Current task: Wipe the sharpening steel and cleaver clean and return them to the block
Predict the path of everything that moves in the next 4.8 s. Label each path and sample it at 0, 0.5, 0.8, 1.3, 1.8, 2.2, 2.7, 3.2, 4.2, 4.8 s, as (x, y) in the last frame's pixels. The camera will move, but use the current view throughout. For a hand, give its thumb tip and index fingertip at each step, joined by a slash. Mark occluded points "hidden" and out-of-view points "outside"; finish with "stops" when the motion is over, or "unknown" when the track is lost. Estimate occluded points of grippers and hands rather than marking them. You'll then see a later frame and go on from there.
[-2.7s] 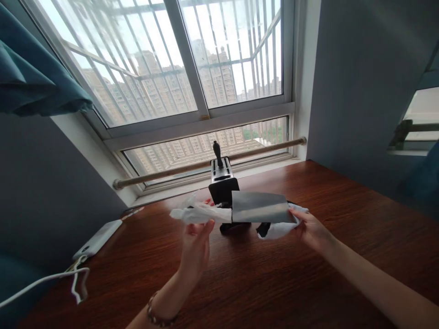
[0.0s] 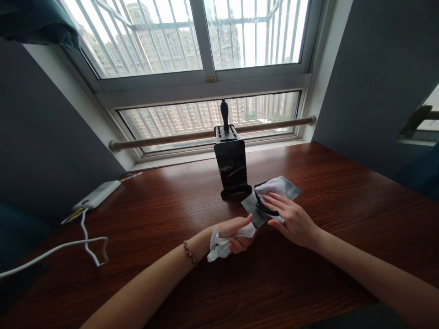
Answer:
steel cleaver: (264, 208) (270, 203) (275, 202) (265, 206) (268, 207) (266, 205) (262, 201) stops
white cloth with black trim: (271, 194) (259, 203) (262, 200) (281, 183) (292, 187) (293, 188) (292, 193) (280, 202) (293, 188) (271, 215)
left hand: (253, 216)/(252, 237) (259, 230)/(246, 238) (261, 241)/(249, 241) (263, 233)/(249, 237) (263, 235)/(249, 240) (264, 234)/(252, 239) (261, 229)/(251, 235) (260, 224)/(251, 234) (263, 228)/(252, 235) (262, 229)/(250, 238)
right hand: (268, 223)/(263, 203) (264, 249)/(251, 219) (261, 245)/(252, 215) (271, 205)/(270, 188) (292, 182)/(287, 181) (291, 184)/(291, 183) (292, 189)/(290, 188) (278, 198)/(277, 197) (290, 185)/(291, 184) (267, 212)/(265, 210)

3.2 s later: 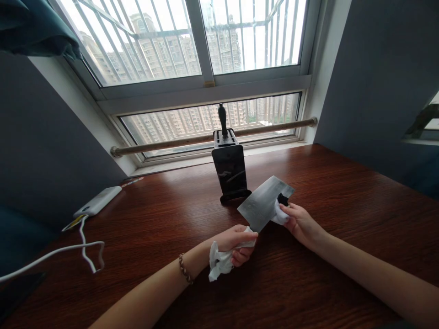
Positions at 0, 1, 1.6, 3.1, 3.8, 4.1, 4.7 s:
steel cleaver: (262, 207) (263, 207) (262, 207) (264, 208) (259, 213) stops
white cloth with black trim: (281, 209) (294, 195) (270, 225) (296, 195) stops
crumpled white tissue: (222, 260) (224, 263) (222, 265) (225, 266) (207, 251) stops
left hand: (259, 235)/(249, 244) (262, 239)/(250, 246) (260, 240)/(248, 250) (264, 242)/(251, 249) (246, 245)/(233, 245) (245, 245)/(232, 246) (244, 248)/(230, 248)
right hand: (279, 205)/(277, 204) (290, 191)/(291, 190) (266, 221)/(264, 218) (291, 190)/(293, 190) (291, 200)/(288, 196) stops

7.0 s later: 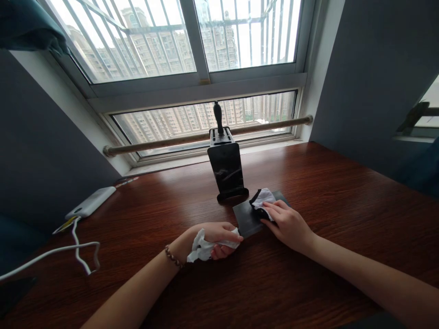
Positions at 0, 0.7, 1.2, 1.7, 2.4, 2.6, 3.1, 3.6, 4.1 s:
steel cleaver: (252, 218) (264, 211) (257, 218) (256, 217) stops
white cloth with black trim: (263, 201) (248, 215) (253, 207) (278, 194) (262, 198) (273, 193) (275, 193) (270, 196) (269, 197)
right hand: (265, 220)/(261, 210) (258, 239)/(248, 221) (260, 229)/(253, 213) (277, 206)/(277, 198) (266, 218)/(258, 208) (273, 208)/(269, 199) (274, 206)/(271, 199) (270, 211)/(267, 204) (270, 212)/(265, 205)

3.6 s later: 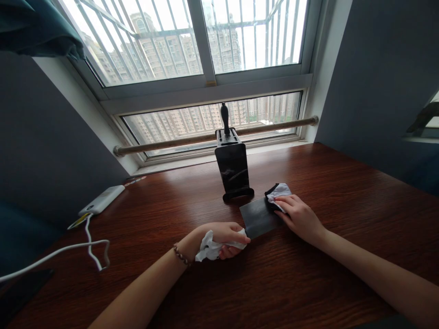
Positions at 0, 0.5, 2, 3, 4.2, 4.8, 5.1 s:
steel cleaver: (261, 218) (261, 217) (259, 218) (259, 218) (260, 217) (262, 217) (270, 211)
white cloth with black trim: (277, 196) (276, 196) (269, 203) (269, 203) (271, 201) (281, 198) (250, 216)
right hand: (278, 210)/(274, 204) (277, 211)/(273, 204) (273, 219)/(268, 215) (274, 219)/(268, 216) (275, 217)/(271, 215) (281, 209)/(278, 208) (265, 245)/(251, 238)

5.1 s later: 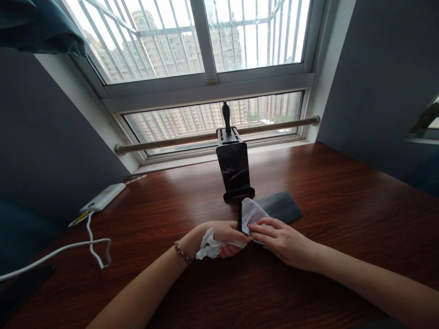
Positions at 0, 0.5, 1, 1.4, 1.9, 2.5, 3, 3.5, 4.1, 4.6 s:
steel cleaver: (271, 210) (260, 218) (263, 217) (270, 211) (275, 211) (258, 199) (263, 200) (267, 204) (267, 207) (276, 213)
white cloth with black trim: (251, 216) (265, 203) (295, 203) (259, 221) (261, 223) (294, 181) (303, 188) (303, 194) (300, 191) (309, 185)
left hand: (252, 242)/(237, 243) (251, 242)/(237, 242) (250, 242)/(237, 243) (251, 242)/(237, 244) (250, 241)/(239, 247) (248, 224)/(242, 233) (252, 235)/(245, 235) (246, 246)/(244, 237) (241, 239)/(238, 238) (245, 246)/(241, 239)
right hand: (265, 244)/(251, 237) (273, 223)/(260, 215) (292, 209)/(288, 205) (268, 245)/(255, 239) (265, 242)/(256, 234) (293, 195)/(288, 187) (300, 178)/(294, 178) (295, 195)/(294, 189) (298, 191)/(299, 188) (316, 184)/(316, 183)

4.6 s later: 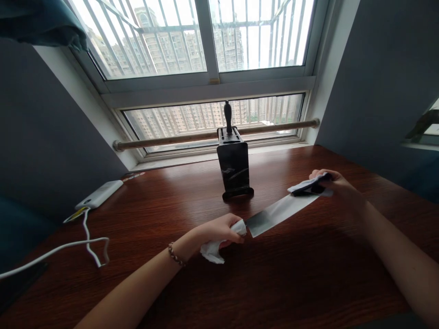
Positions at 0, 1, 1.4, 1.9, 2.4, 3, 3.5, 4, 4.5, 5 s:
steel cleaver: (276, 213) (278, 219) (278, 229) (279, 232) (280, 222) (284, 222) (282, 222) (278, 228) (277, 231) (275, 225)
white cloth with black trim: (309, 186) (266, 218) (274, 211) (285, 208) (265, 222) (263, 229) (276, 235) (304, 202) (263, 215) (283, 194)
crumpled white tissue: (215, 249) (225, 257) (228, 257) (229, 259) stops
left hand: (245, 245)/(241, 238) (248, 241)/(247, 239) (256, 240)/(249, 239) (259, 241)/(250, 240) (253, 242)/(246, 240) (253, 240)/(247, 241) (257, 240)/(251, 240) (254, 240)/(250, 241) stops
right hand: (316, 185)/(317, 184) (272, 236)/(262, 234) (274, 226)/(263, 222) (279, 215)/(272, 214) (267, 239)/(260, 236) (268, 255)/(266, 252) (289, 253)/(289, 255) (300, 200)/(305, 205) (270, 232)/(259, 227) (287, 200)/(279, 197)

